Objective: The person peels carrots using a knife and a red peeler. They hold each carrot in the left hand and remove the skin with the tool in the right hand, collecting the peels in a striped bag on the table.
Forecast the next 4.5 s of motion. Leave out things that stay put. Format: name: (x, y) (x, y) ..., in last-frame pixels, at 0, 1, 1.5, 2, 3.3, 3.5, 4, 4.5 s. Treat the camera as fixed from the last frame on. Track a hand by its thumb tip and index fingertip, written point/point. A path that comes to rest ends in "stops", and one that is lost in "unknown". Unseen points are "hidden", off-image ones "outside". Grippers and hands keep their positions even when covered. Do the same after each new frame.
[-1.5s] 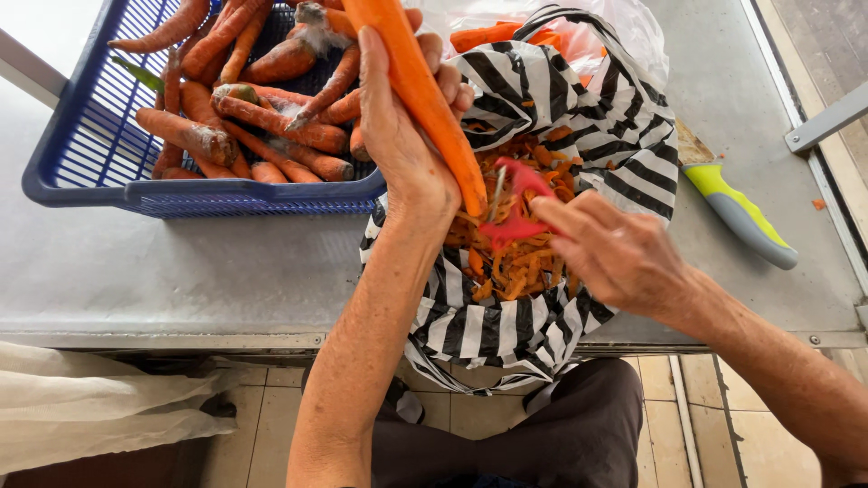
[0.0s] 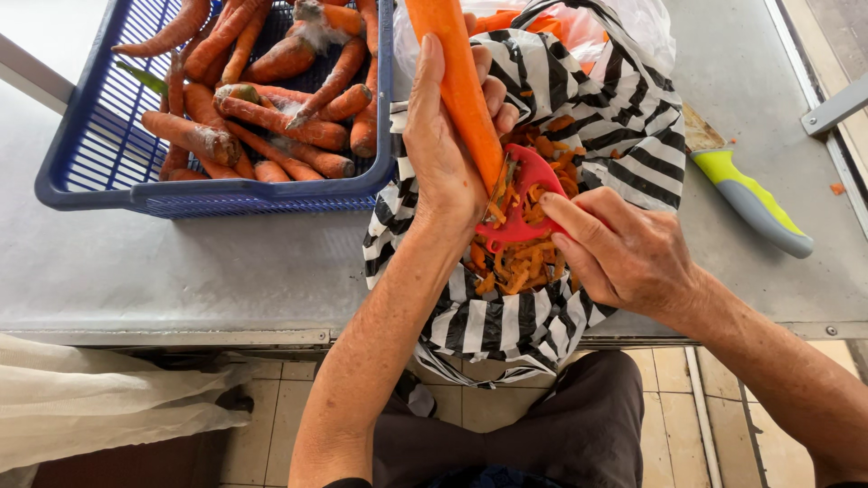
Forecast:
large peeled carrot: (461, 81) (457, 80) (409, 84) (472, 94) (487, 126) (501, 123) (463, 112) (373, 80)
red peeler: (540, 203) (538, 204) (542, 185) (546, 166) (530, 146) (537, 136) (518, 153) (494, 179)
left hand: (424, 47)/(476, 29) (415, 36)/(455, 10) (355, 32)/(403, 7) (441, 40)/(486, 30) (450, 75)/(491, 73) (463, 85)/(501, 68) (415, 46)/(467, 46) (318, 43)/(357, 2)
right hand: (557, 233)/(552, 199) (555, 236)/(542, 205) (564, 218)/(554, 183) (570, 198)/(562, 152) (553, 175)/(541, 120) (555, 178)/(548, 124) (538, 193)/(528, 146) (521, 218)/(503, 170)

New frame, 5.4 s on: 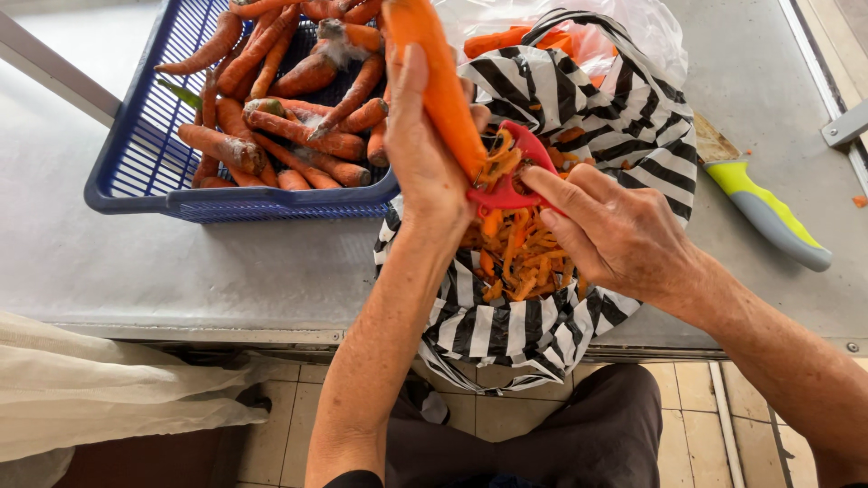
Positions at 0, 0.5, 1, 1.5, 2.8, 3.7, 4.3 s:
large peeled carrot: (448, 106) (392, 99) (490, 123) (443, 112) (390, 107) (486, 122) (492, 117)
red peeler: (526, 176) (527, 180) (537, 163) (539, 172) (533, 201) (616, 170) (619, 162)
left hand: (410, 54)/(427, 38) (318, 52)/(362, 33) (470, 67)/(475, 54) (388, 52)/(438, 37) (319, 44)/(373, 28) (481, 59)/(502, 24) (482, 58)/(506, 26)
right hand: (547, 213)/(534, 171) (554, 206)/(533, 175) (557, 198)/(545, 160) (558, 210)/(545, 164) (555, 231)/(538, 176) (633, 163)/(580, 147) (630, 159)/(584, 138)

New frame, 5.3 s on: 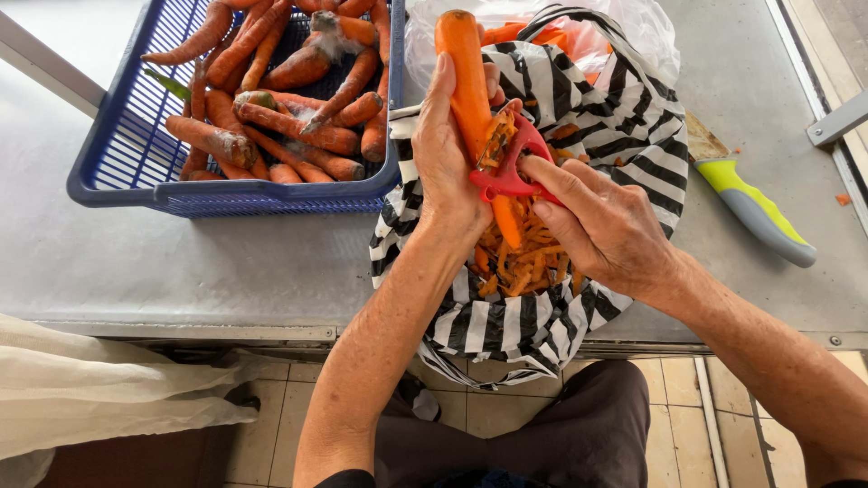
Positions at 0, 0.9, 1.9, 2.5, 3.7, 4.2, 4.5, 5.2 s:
large peeled carrot: (477, 129) (501, 145) (491, 183) (490, 181) (488, 195) stops
red peeler: (526, 168) (583, 143) (584, 149) (619, 137) (619, 130) (620, 136) (609, 134) (636, 153)
left hand: (436, 57)/(483, 46) (524, 75)/(526, 37) (549, 106)/(549, 108) (541, 113)/(549, 123) (564, 128)/(553, 130) (568, 140)/(571, 131) (569, 126)/(565, 125) (568, 122)/(551, 140)
right hand: (541, 209)/(530, 163) (584, 177)/(598, 118) (591, 172)/(597, 120) (619, 165)/(643, 106) (636, 146)/(631, 100) (609, 161)/(620, 95) (604, 154)/(611, 96) (634, 149)/(595, 119)

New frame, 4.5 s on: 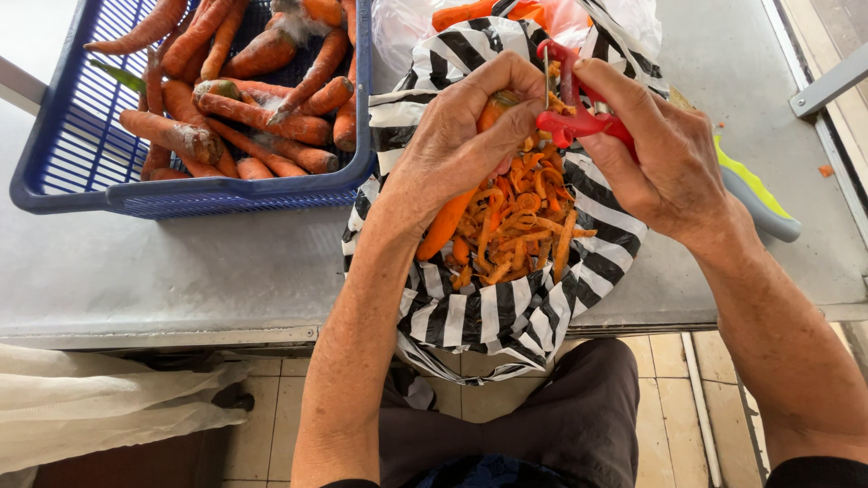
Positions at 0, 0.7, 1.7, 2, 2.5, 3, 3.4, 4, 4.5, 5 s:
large peeled carrot: (462, 187) (461, 187) (488, 184) (485, 180) (476, 178) (484, 178) (481, 176) (459, 162) (478, 167) (502, 180)
red peeler: (589, 111) (618, 130) (600, 151) (602, 146) (614, 138) (610, 140) (609, 136) (581, 134) (579, 101) (601, 76)
left hand: (545, 104)/(541, 104) (544, 100)/(528, 121) (549, 101)/(542, 83) (539, 97)/(537, 91) (525, 94)/(527, 87) (540, 95)/(536, 96) (529, 88)/(530, 91) (434, 27)/(496, 41) (483, 51)/(543, 58) (538, 126)/(558, 101)
right hand: (585, 133)/(590, 69) (616, 126)/(574, 95) (583, 153)/(553, 101) (589, 148)/(560, 84) (598, 132)/(569, 100) (597, 141)/(564, 104) (604, 137)/(566, 105) (582, 159)/(568, 92) (595, 116)/(593, 69) (609, 93)/(615, 42)

